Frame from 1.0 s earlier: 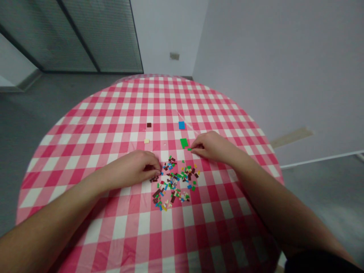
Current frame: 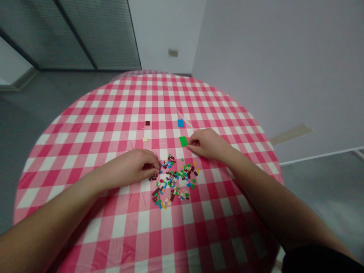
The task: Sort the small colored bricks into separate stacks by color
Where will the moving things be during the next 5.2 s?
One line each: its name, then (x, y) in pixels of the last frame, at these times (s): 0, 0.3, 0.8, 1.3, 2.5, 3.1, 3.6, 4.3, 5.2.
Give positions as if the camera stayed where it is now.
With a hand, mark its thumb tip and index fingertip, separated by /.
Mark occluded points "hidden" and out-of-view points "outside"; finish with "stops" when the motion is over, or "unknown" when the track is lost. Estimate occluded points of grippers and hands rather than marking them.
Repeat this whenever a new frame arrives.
small brown brick: hidden hidden hidden hidden hidden hidden (167, 158) (166, 155) (141, 127)
left hand: (158, 170)/(156, 177) (158, 169)/(156, 178) (158, 169)/(157, 177) (158, 169)/(157, 177) (161, 168)/(167, 175) (162, 166)/(166, 172) (165, 160)/(167, 163) (164, 158)/(168, 154) (139, 128)/(139, 131)
right hand: (187, 146)/(191, 149) (187, 146)/(190, 149) (180, 149)/(179, 151) (179, 165)/(177, 167) (174, 163)/(175, 167) (177, 181)/(172, 180) (170, 158)/(167, 161) (169, 153)/(167, 157) (173, 149)/(172, 154)

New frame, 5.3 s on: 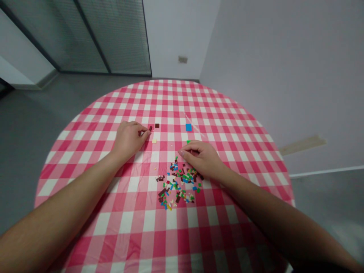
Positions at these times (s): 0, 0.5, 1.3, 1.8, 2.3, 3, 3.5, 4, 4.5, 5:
left hand: (149, 131)/(148, 133) (154, 131)/(156, 134) (150, 132)/(151, 134) (152, 133)/(155, 133) (153, 132)/(157, 131) stops
right hand: (181, 152)/(179, 158) (181, 152)/(179, 157) (181, 151)/(181, 157) (202, 134)/(199, 135) stops

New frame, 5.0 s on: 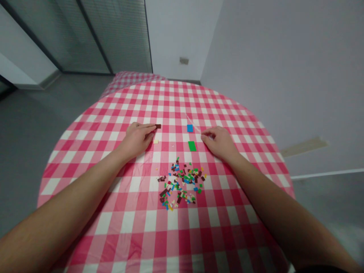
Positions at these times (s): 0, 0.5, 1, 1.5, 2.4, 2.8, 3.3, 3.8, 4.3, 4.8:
thin brown brick: hidden hidden hidden hidden hidden hidden hidden (173, 179) (176, 159) (158, 132)
left hand: (154, 133)/(160, 130) (153, 133)/(154, 130) (155, 133)/(154, 134) (163, 177)/(162, 184) (170, 189)/(172, 200) (168, 191)/(165, 199) (170, 186)/(171, 193) (171, 179)/(175, 184) (175, 158)/(176, 161) (157, 133)/(157, 136)
right hand: (203, 136)/(200, 136) (203, 135)/(200, 136) (203, 136)/(200, 136) (202, 136)/(200, 135) (203, 136)/(200, 135) (202, 136)/(200, 135) (186, 169)/(184, 171) (184, 174)/(184, 175) (178, 158)/(179, 161) (185, 147)/(183, 151)

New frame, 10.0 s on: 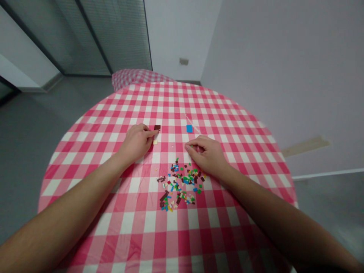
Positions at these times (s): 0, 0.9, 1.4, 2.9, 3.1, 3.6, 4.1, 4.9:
left hand: (152, 134)/(158, 133) (152, 134)/(160, 132) (152, 134)/(158, 132) (155, 142)/(159, 144) (156, 146)/(161, 149) (170, 177)/(171, 184) (161, 210)/(157, 198) (162, 195)/(157, 189)
right hand: (188, 147)/(185, 150) (188, 146)/(186, 150) (188, 146)/(186, 150) (180, 157)/(180, 160) (180, 160)/(180, 162) (183, 169)/(181, 172) (190, 199)/(184, 197) (182, 203)/(185, 209)

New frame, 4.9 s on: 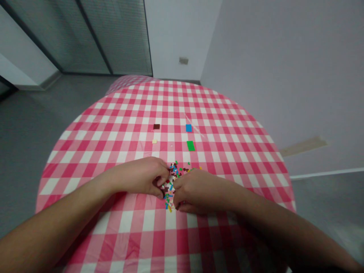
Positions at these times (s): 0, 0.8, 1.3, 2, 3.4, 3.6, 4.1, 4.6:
long brown brick: (163, 194) (163, 194) (163, 194) (163, 194) (161, 164) (152, 132) stops
left hand: (161, 194)/(156, 188) (176, 156)/(177, 154) (171, 151)/(173, 151) (169, 176)/(170, 184) (161, 163)/(162, 166) (154, 134)/(151, 135) stops
right hand: (181, 202)/(184, 208) (178, 157)/(178, 157) (176, 157)/(175, 159) (183, 156)/(180, 158) stops

